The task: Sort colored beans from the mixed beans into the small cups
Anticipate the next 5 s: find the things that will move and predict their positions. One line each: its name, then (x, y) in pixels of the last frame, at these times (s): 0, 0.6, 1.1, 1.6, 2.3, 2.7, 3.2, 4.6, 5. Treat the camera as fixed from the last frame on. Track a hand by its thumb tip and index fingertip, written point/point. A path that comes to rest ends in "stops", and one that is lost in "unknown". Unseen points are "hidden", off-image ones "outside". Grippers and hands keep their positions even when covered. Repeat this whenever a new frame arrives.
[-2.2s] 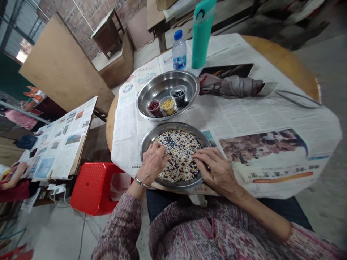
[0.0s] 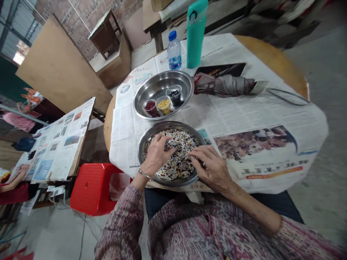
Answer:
left hand: (173, 148)/(173, 139) (176, 164)/(180, 162) (173, 145)/(177, 143) (167, 158)/(172, 158) (177, 163)/(181, 157) (158, 160)/(163, 161) (159, 153)/(167, 150) (173, 159)/(176, 156) (181, 156)/(184, 156)
right hand: (193, 158)/(186, 155) (193, 158)/(186, 156) (194, 157)/(189, 148) (193, 157)/(187, 151) stops

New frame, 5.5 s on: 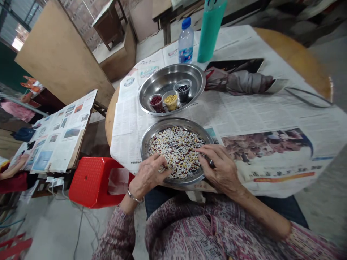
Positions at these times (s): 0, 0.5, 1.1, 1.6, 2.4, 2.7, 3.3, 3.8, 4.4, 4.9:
left hand: (172, 169)/(167, 166) (159, 154)/(164, 157) (152, 159)/(156, 153) (153, 158)/(156, 152) (152, 156)/(157, 152) (152, 156)/(157, 152) (153, 156)/(156, 150) (152, 156)/(146, 142) (152, 155)/(148, 143) (153, 155)/(150, 144)
right hand: (200, 156)/(195, 151) (201, 157)/(194, 152) (164, 167)/(158, 168) (178, 158)/(175, 152) unknown

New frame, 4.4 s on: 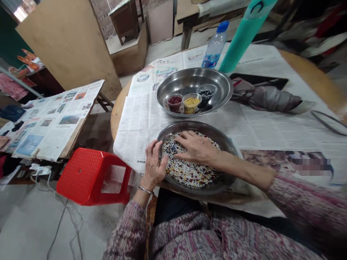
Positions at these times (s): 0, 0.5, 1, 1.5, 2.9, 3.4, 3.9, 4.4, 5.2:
left hand: (165, 156)/(162, 142) (165, 156)/(164, 143) (165, 155)/(164, 144) (166, 156)/(165, 143) (165, 155)/(164, 144) (166, 156)/(165, 147) (187, 157)/(189, 146) (189, 153)/(195, 153) (179, 144)/(184, 145)
right hand: (176, 152)/(176, 143) (202, 166)/(200, 172) (198, 174)/(195, 177) (187, 151)/(182, 147) (177, 152)/(173, 149) (205, 158)/(203, 163) (205, 160)/(198, 152) (216, 156)/(206, 148) (217, 160)/(205, 149)

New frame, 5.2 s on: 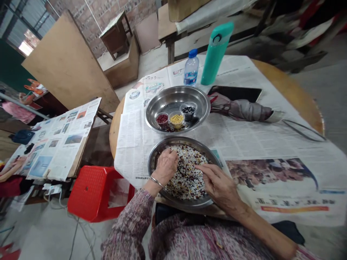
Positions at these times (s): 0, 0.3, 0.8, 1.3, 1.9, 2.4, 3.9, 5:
left hand: (172, 159)/(176, 160) (173, 176)/(178, 175) (169, 186)/(175, 183) (166, 188)/(166, 181) (167, 187)/(168, 181) (166, 187)/(168, 181) (167, 187)/(169, 181) (209, 185)/(213, 176)
right hand: (204, 175)/(192, 166) (200, 173)/(191, 165) (184, 166)/(176, 166) (171, 191)/(163, 188) (196, 186)/(199, 190) (170, 166)/(167, 165) (162, 164)/(158, 160) (217, 174)/(208, 162)

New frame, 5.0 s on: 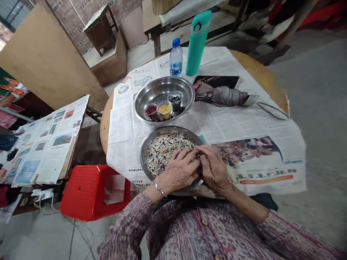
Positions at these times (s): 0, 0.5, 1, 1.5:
left hand: (197, 169)/(200, 160) (165, 148)/(164, 146) (193, 177)/(197, 173) (161, 150)/(164, 146)

